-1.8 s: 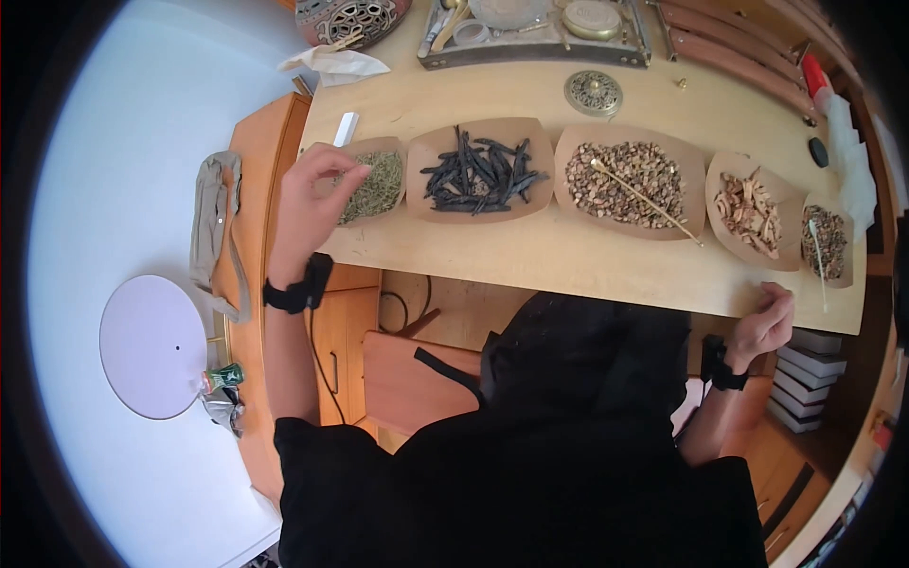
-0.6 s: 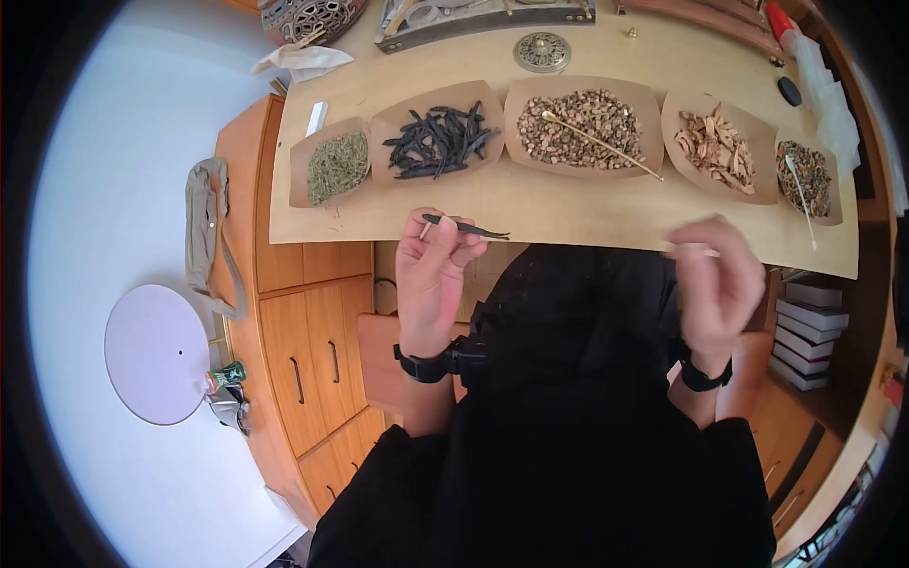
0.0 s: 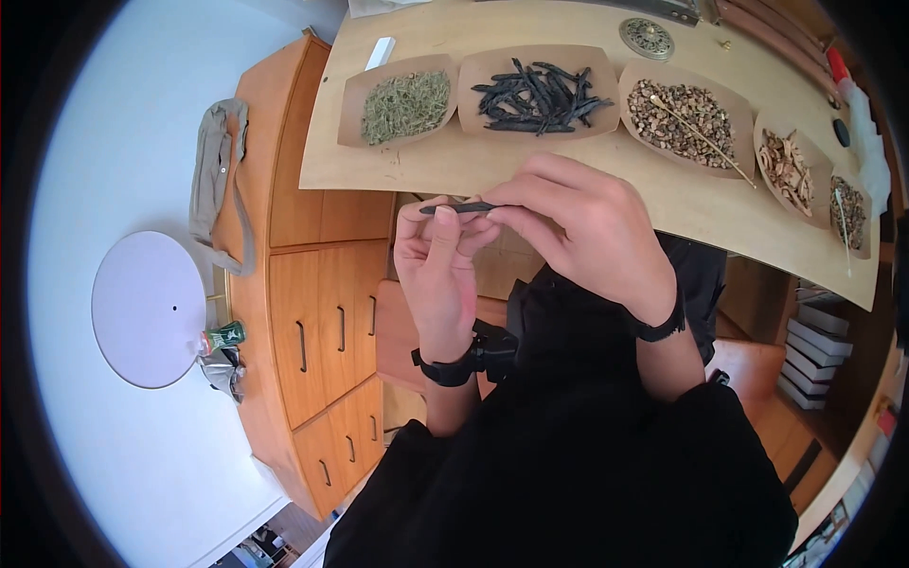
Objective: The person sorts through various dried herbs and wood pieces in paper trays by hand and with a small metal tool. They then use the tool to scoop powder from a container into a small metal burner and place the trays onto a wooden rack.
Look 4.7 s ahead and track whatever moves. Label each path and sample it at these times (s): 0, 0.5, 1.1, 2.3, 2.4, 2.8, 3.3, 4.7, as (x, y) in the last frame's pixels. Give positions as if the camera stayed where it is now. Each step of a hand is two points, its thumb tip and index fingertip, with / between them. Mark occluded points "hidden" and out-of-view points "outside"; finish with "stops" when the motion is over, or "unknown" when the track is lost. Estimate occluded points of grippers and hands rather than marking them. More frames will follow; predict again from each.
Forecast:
black dried herb stick: (463, 207) (448, 232) hidden hidden hidden hidden hidden hidden
black dried herb stick: hidden hidden hidden (546, 109) (546, 139) (547, 179) (540, 188) hidden
left hand: (439, 218)/(441, 202) (456, 235)/(447, 211) (432, 200)/(448, 213) (493, 117)/(498, 102) (501, 145)/(500, 130) (541, 200)/(533, 169) (545, 201)/(534, 173) (554, 88)/(537, 66)
right hand: (510, 217)/(507, 205) (497, 224)/(494, 220) (593, 95)/(608, 82) (621, 130)/(623, 112) (608, 138)/(607, 116) (585, 164)/(577, 150) (584, 193)/(570, 171) (731, 138)/(734, 114)

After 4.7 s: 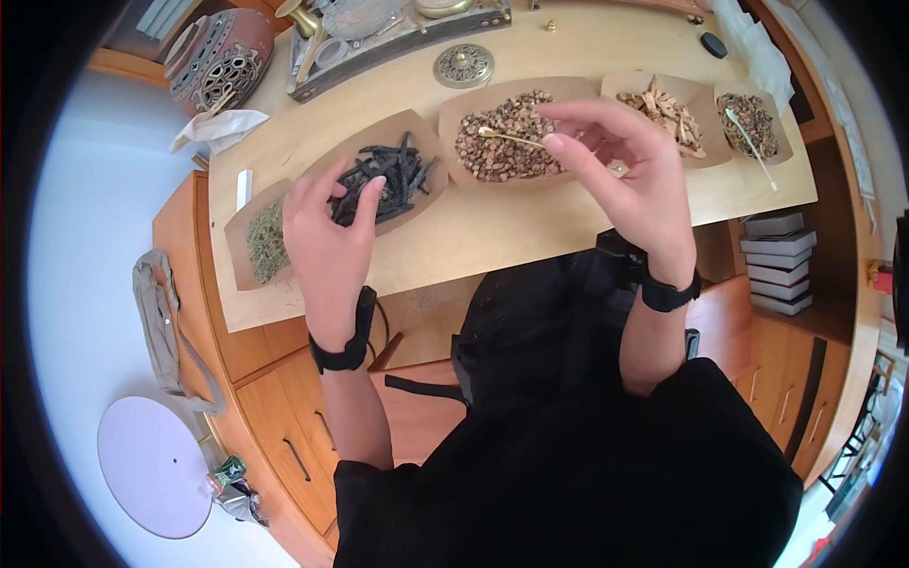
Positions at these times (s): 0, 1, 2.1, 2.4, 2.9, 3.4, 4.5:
long brass spoon: (543, 145) (545, 146) (595, 169) (596, 161) (645, 152) (658, 155) (650, 161)
left hand: (371, 183)/(350, 169) (498, 227)/(507, 210) (505, 225)/(509, 212) (510, 229)/(509, 211) (542, 197)/(547, 144) (549, 181)/(562, 135) (519, 128)/(535, 129)
right hand: (548, 150)/(544, 121) (553, 149)/(542, 132) (632, 165)/(613, 159) (631, 172)/(616, 155) (690, 172)/(672, 154) (697, 170)/(681, 155) (684, 169)/(664, 157)

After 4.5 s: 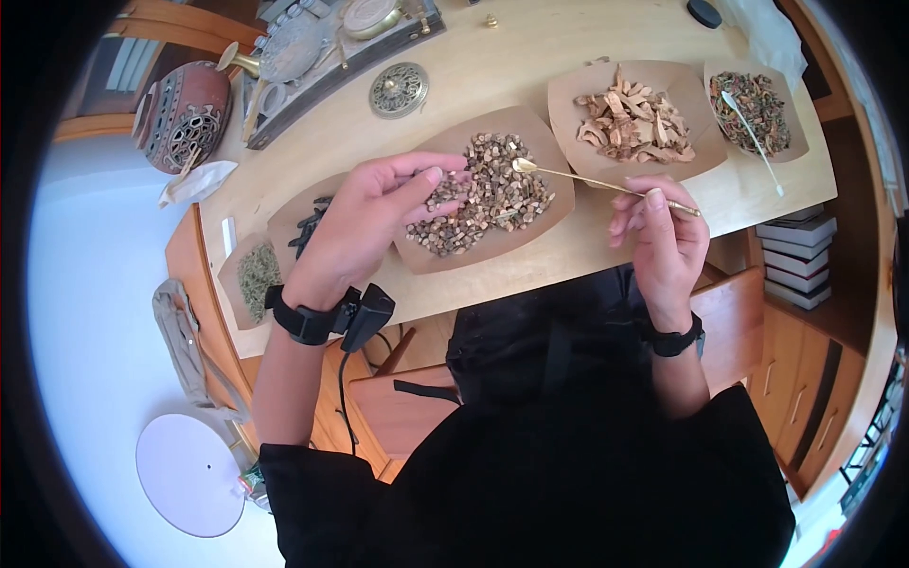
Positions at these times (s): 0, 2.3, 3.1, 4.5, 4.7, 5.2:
left hand: (440, 171)/(466, 162) (473, 235)/(524, 192) (478, 236)/(473, 188) (448, 157)/(471, 161) (438, 145)/(471, 158) (401, 140)/(460, 153)

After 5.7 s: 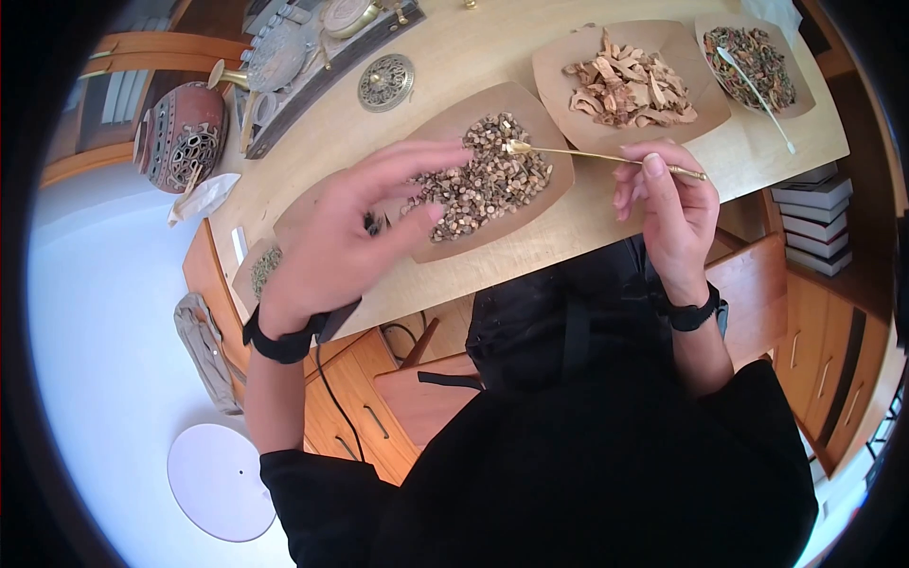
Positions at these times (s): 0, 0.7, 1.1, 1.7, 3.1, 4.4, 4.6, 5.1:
left hand: (428, 204)/(464, 149) (454, 216)/(490, 189) (458, 190)/(476, 174) (419, 127)/(462, 133) (466, 194)/(473, 168) (472, 184)/(476, 167) (468, 186)/(470, 168) (461, 185)/(471, 166)

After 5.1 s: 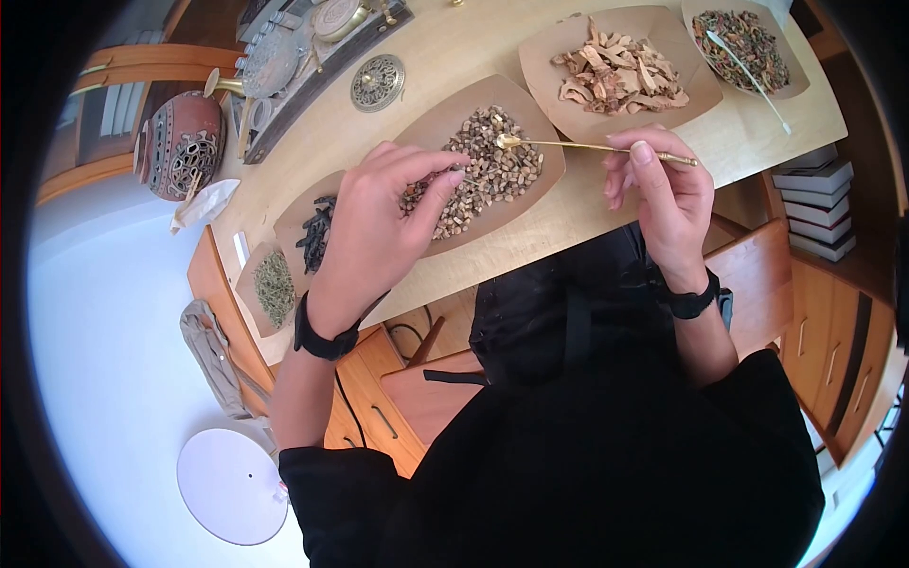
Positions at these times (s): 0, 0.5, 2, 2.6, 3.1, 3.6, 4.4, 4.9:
long brass spoon: (598, 146) (542, 166) (537, 174) (529, 183) (529, 186) stops
small chopped root piece: (457, 168) (426, 186) (436, 188) (439, 203) (433, 204) (442, 207) (444, 210) (449, 218)
left hand: (453, 179)/(462, 160) (424, 195)/(419, 187) (433, 207)/(429, 189) (436, 216)/(416, 200) (435, 216)/(420, 203) (441, 220)/(429, 199) (447, 224)/(428, 200) (457, 229)/(439, 203)
right hand: (638, 150)/(610, 136) (577, 174)/(554, 164) (577, 182)/(560, 173) (572, 187)/(555, 180) (574, 188)/(552, 181) (580, 188)/(557, 183) (583, 181)/(562, 183) (583, 180)/(560, 180)

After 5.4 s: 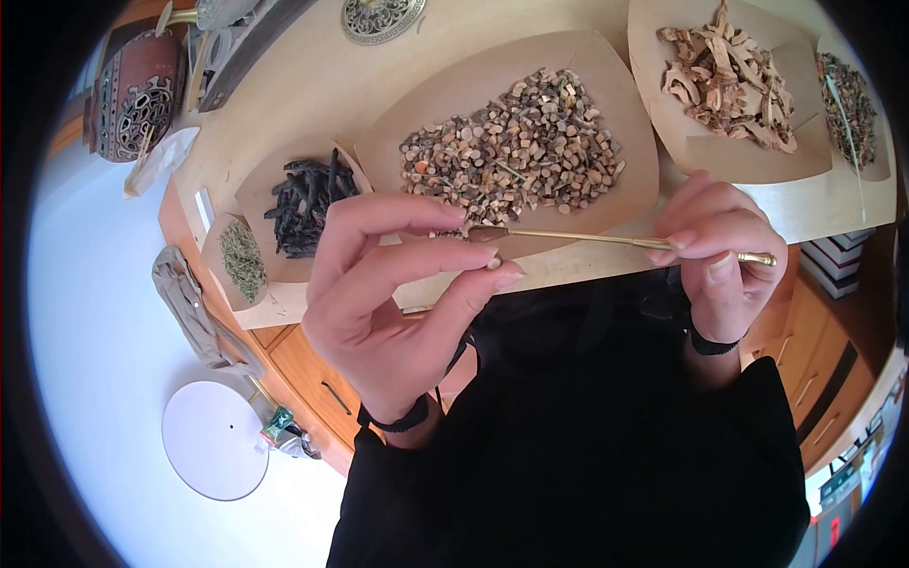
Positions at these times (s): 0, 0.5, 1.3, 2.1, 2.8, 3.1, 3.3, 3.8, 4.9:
long brass spoon: (622, 240) (621, 240) hidden (664, 191) (672, 192) (674, 189) (671, 190) (670, 189) (679, 191)
handful of chopped root pieces: hidden hidden hidden hidden hidden (452, 151) (441, 163) (435, 175) (451, 177)
left hand: (499, 277)/(469, 254) (503, 263)/(484, 239) (483, 251)/(484, 229) (486, 221)/(482, 169) (509, 201)/(521, 155) (481, 162)/(481, 127) (441, 153)/(459, 121) (401, 173)/(439, 110) (468, 195)/(473, 166)

